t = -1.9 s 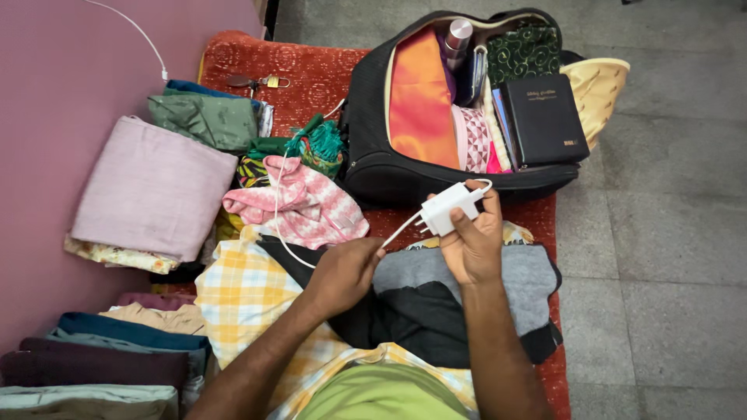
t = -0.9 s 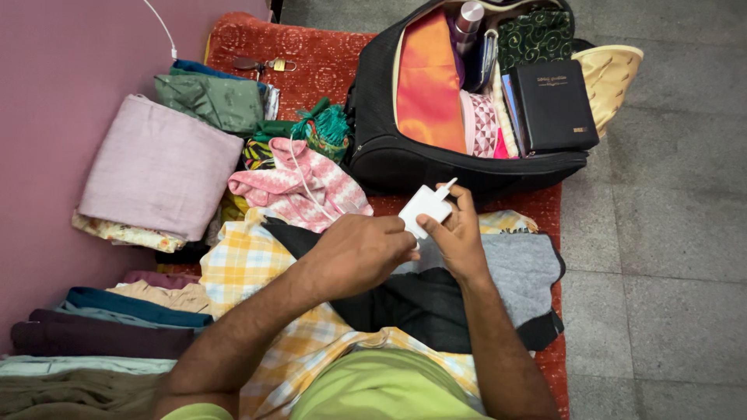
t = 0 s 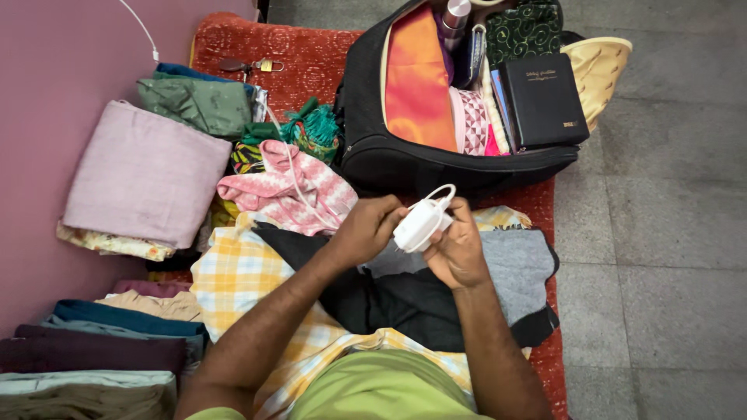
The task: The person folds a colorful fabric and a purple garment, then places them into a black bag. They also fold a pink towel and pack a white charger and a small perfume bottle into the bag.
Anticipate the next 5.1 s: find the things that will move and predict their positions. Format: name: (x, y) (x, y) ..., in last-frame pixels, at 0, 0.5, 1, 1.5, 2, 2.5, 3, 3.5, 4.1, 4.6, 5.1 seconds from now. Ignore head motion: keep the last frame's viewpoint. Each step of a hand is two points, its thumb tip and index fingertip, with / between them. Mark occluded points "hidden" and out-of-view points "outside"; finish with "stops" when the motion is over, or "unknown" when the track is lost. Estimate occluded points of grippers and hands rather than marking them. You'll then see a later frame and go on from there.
white charger with cable: (421, 224) (453, 201) (431, 210) (421, 240) (450, 215) (457, 206) (435, 221) (434, 244) (421, 244) (421, 238) (446, 211)
left hand: (404, 213)/(399, 219) (399, 252)/(397, 248) (401, 230)/(402, 227) (418, 211)/(416, 204) (409, 227)/(412, 221) (418, 263)/(416, 258) (420, 239)/(418, 230) (420, 204)/(418, 199) (413, 186)/(412, 187) (410, 186)/(410, 188) (415, 218)/(419, 221)
right hand: (435, 233)/(441, 205) (458, 209)/(477, 188) (429, 223)/(435, 194) (437, 246)/(431, 215) (465, 222)/(471, 193) (463, 214)/(479, 193) (426, 239)/(426, 212) (454, 251)/(453, 222) (438, 251)/(439, 224) (436, 245)/(439, 220) (460, 222)/(471, 197)

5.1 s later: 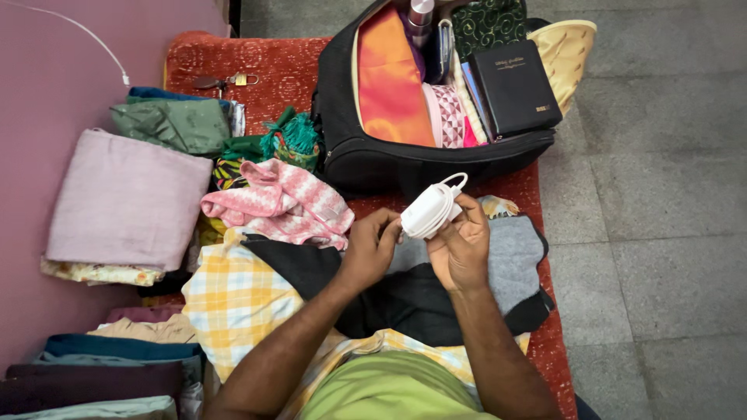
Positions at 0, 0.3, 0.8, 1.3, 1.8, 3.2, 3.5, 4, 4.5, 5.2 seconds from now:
white charger with cable: (430, 210) (440, 204) (421, 219) (423, 214) (401, 198) (379, 197) stops
left hand: (400, 220)/(405, 222) (412, 244)/(418, 235) (406, 245)/(408, 239) (419, 228)/(412, 180) (402, 208)/(402, 188) (379, 201)/(377, 183) (373, 195)/(372, 178) (374, 196)/(373, 181) (379, 201)/(378, 178) (378, 204)/(373, 174)
right hand: (443, 220)/(451, 193) (446, 218)/(464, 194) (421, 235)/(426, 209) (425, 231)/(427, 205) (405, 224)/(407, 207) (406, 210)/(396, 192) (400, 213)/(387, 196) (401, 216)/(386, 204) (393, 220)/(389, 215) (397, 219)/(394, 207)

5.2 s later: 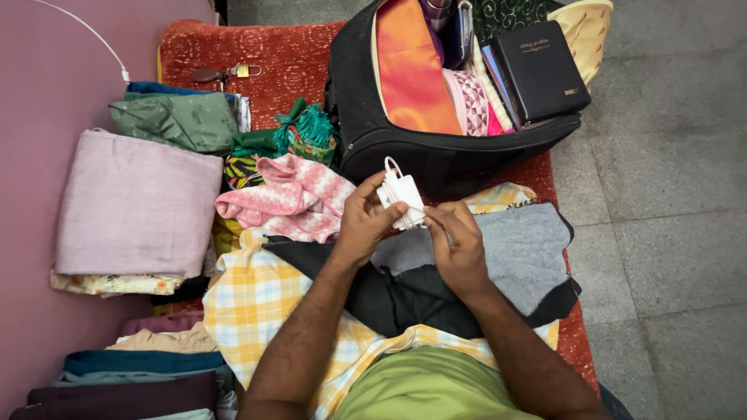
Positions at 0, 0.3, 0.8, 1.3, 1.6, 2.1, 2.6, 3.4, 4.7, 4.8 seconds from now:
white charger with cable: (400, 198) (401, 201) (403, 199) (403, 200) (404, 200) (400, 201) (395, 199) (395, 198) (446, 200) (448, 202)
left hand: (403, 206)/(394, 173) (404, 210)/(397, 174) (406, 211)/(396, 173) (406, 211)/(397, 173) (409, 216)/(400, 174) (406, 212)/(396, 176) (395, 202)/(387, 176) (393, 199)/(389, 176) (458, 209)/(445, 176) (460, 210)/(447, 177)
right hand: (427, 222)/(424, 209) (428, 227)/(421, 216) (427, 231)/(418, 218) (428, 229)/(420, 215) (423, 231)/(416, 218) (425, 229)/(428, 217) (409, 234)/(417, 218) (413, 232)/(418, 223) (458, 237)/(470, 228) (458, 238)/(470, 224)

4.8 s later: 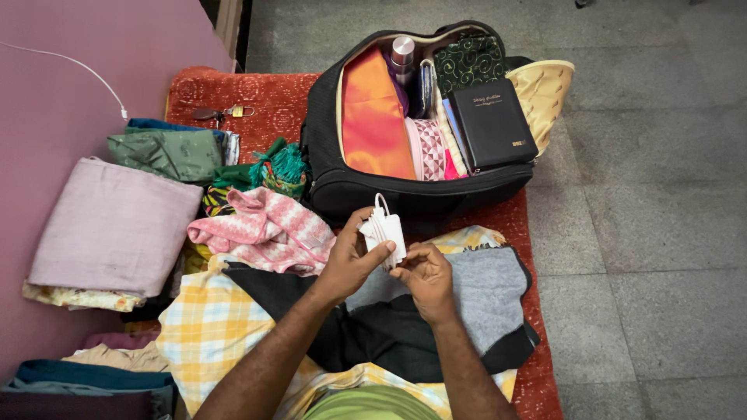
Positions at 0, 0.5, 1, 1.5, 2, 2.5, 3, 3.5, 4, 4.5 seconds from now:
white charger with cable: (384, 237) (402, 243) (415, 245) (443, 217) (444, 125) (392, 97) (365, 94) (427, 72) (429, 83) (410, 86)
left hand: (391, 245)/(383, 214) (409, 259)/(406, 220) (409, 226)/(402, 189) (410, 167)/(409, 123) (407, 176)/(400, 127) (406, 177)/(396, 132) (405, 177)/(396, 130) (395, 140)/(396, 115) (400, 119)/(394, 114) (396, 126)/(389, 119)
right hand: (394, 271)/(406, 259) (396, 262)/(404, 234) (413, 260)/(425, 227) (433, 232)/(457, 193) (426, 146)/(459, 93) (384, 106)/(396, 86) (358, 100)/(374, 79) (423, 75)/(428, 50) (430, 79)/(424, 67) (405, 99)/(419, 77)

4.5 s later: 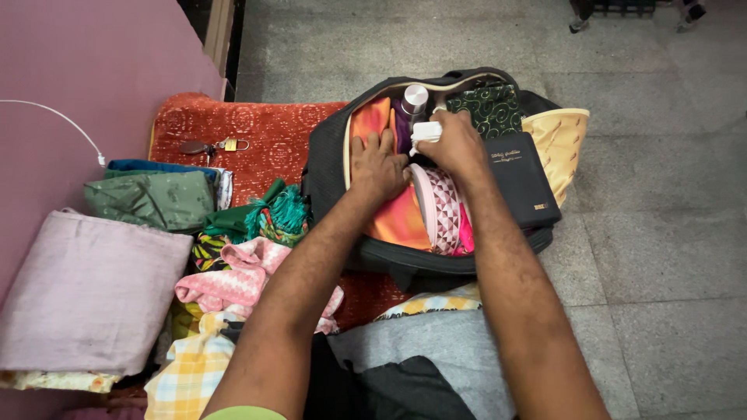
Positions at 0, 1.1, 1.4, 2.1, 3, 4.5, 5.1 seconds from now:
white charger with cable: (426, 133) (413, 142) (410, 145) (412, 144) (408, 165) stops
left hand: (410, 174)/(401, 164) (410, 178)/(407, 163) (410, 178)/(412, 158) (411, 180)/(408, 151) (414, 216)/(417, 180) (364, 327)/(341, 274) (263, 400)/(237, 380)
right hand: (421, 147)/(436, 123) (414, 148)/(419, 131) (413, 149)/(415, 132) (419, 150)/(417, 137) (409, 146)/(415, 138) (384, 259)/(402, 239) (326, 393)/(321, 353)

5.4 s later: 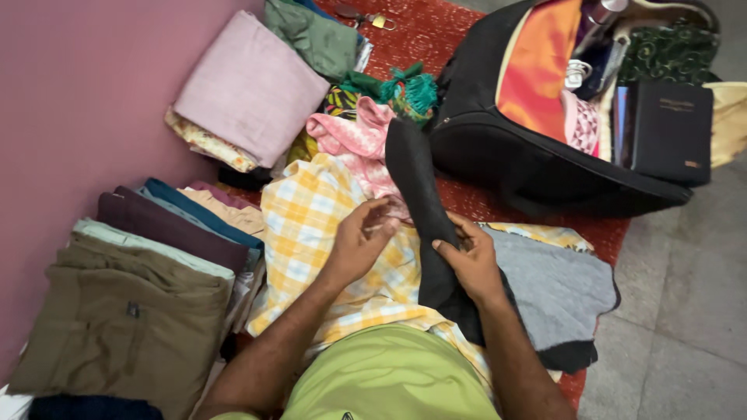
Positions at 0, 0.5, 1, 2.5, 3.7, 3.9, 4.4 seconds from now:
pink and white towel: (360, 140) (360, 140) (360, 140) (511, 245) (556, 239) (503, 286) (361, 271)
black and grey garment: (473, 274) (466, 252) (483, 282) (335, 240) stops
left hand: (394, 225)/(391, 202) (401, 210)/(431, 209) (414, 177)/(418, 164) (465, 180)/(470, 146) (445, 253)/(466, 257) (481, 303)/(503, 300) (356, 318)/(335, 275)
right hand: (435, 245)/(438, 214) (431, 300)/(464, 253) (412, 311)/(411, 278) (638, 241)/(618, 223) (687, 324)/(662, 316) (564, 311)/(542, 281) (352, 287)/(339, 242)

